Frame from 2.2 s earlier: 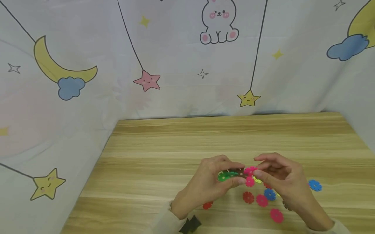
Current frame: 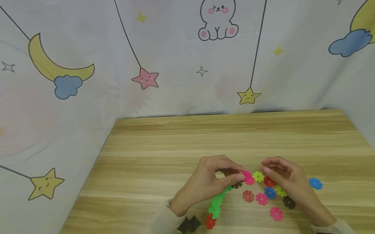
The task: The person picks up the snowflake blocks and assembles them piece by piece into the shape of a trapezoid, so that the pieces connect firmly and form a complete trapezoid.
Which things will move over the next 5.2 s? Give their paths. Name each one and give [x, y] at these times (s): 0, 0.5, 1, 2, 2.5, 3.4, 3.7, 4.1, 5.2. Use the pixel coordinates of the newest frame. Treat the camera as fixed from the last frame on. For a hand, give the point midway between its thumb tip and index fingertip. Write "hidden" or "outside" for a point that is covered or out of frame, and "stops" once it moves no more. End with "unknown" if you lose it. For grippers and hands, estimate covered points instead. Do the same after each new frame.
right hand: [259, 164] [255, 170] [252, 171] stops

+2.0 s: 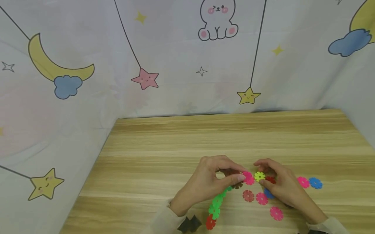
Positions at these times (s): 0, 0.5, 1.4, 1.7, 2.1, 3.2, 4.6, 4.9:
multicolored snowflake block chain: [225, 191] [225, 191] [226, 191] [226, 191] [226, 191] [224, 194] [215, 203] [223, 197]

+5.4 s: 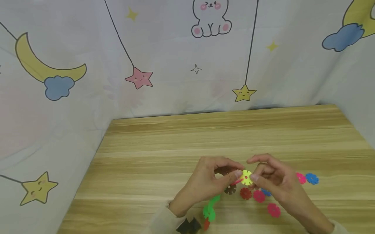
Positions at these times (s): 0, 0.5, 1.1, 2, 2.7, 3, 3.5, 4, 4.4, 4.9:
right hand: [246, 169] [246, 169] [259, 161] [271, 162] [269, 165] [266, 167] [265, 169] [264, 169] [265, 167] [266, 165]

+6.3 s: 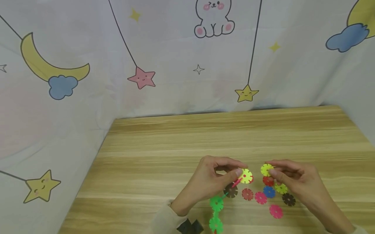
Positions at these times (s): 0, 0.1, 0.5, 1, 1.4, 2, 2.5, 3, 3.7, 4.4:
yellow snowflake block: [246, 176] [246, 176] [246, 177] [246, 177] [247, 177] [247, 178] [247, 177] [248, 177] [248, 177] [247, 184]
yellow snowflake block: [267, 170] [267, 170] [265, 170] [264, 172] [261, 175] [260, 176] [258, 177] [258, 176] [257, 176] [254, 179]
right hand: [264, 166] [264, 166] [262, 167] [262, 169] [260, 172] [259, 173] [258, 176] [259, 177] [257, 178] [255, 181]

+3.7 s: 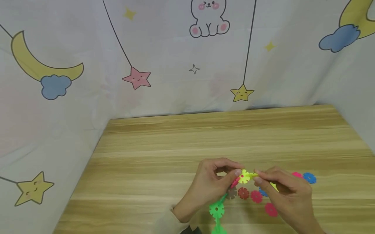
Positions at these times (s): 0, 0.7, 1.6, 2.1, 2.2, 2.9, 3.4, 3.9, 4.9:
pink snowflake block: [235, 183] [233, 189] [233, 193] [230, 189] [230, 189] [229, 187] stops
yellow snowflake block: [243, 176] [242, 183] [243, 186] [238, 182] [238, 182] stops
yellow snowflake block: [252, 175] [249, 178] [248, 180] [245, 177] [245, 176] [243, 173] stops
left hand: [239, 170] [239, 172] [242, 179] [239, 174] [238, 174] [236, 172] stops
right hand: [251, 177] [250, 180] [249, 181] [256, 173] [257, 171] [266, 167] [277, 164] [279, 169] [275, 172]

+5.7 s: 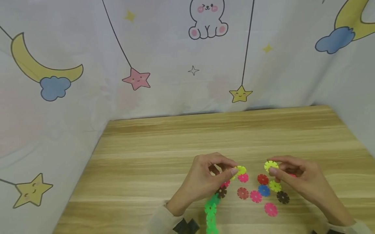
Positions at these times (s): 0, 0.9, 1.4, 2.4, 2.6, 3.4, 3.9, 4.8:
multicolored snowflake block chain: [217, 197] [209, 184] [208, 185] [203, 192] [200, 198] [201, 198] [204, 195] [206, 194]
pink snowflake block: [226, 184] [217, 171] [216, 172] hidden hidden hidden hidden hidden
yellow snowflake block: [233, 177] [225, 162] [224, 164] [219, 160] [219, 160] hidden hidden hidden
yellow snowflake block: [240, 170] [230, 156] [230, 156] [235, 161] stops
yellow snowflake block: [271, 167] [259, 156] [255, 155] [246, 162] stops
left hand: [233, 168] [224, 156] [224, 156] [228, 162] [228, 163] stops
right hand: [266, 165] [254, 154] [250, 154] [241, 159] [241, 160] [240, 158] [253, 158] [257, 174]

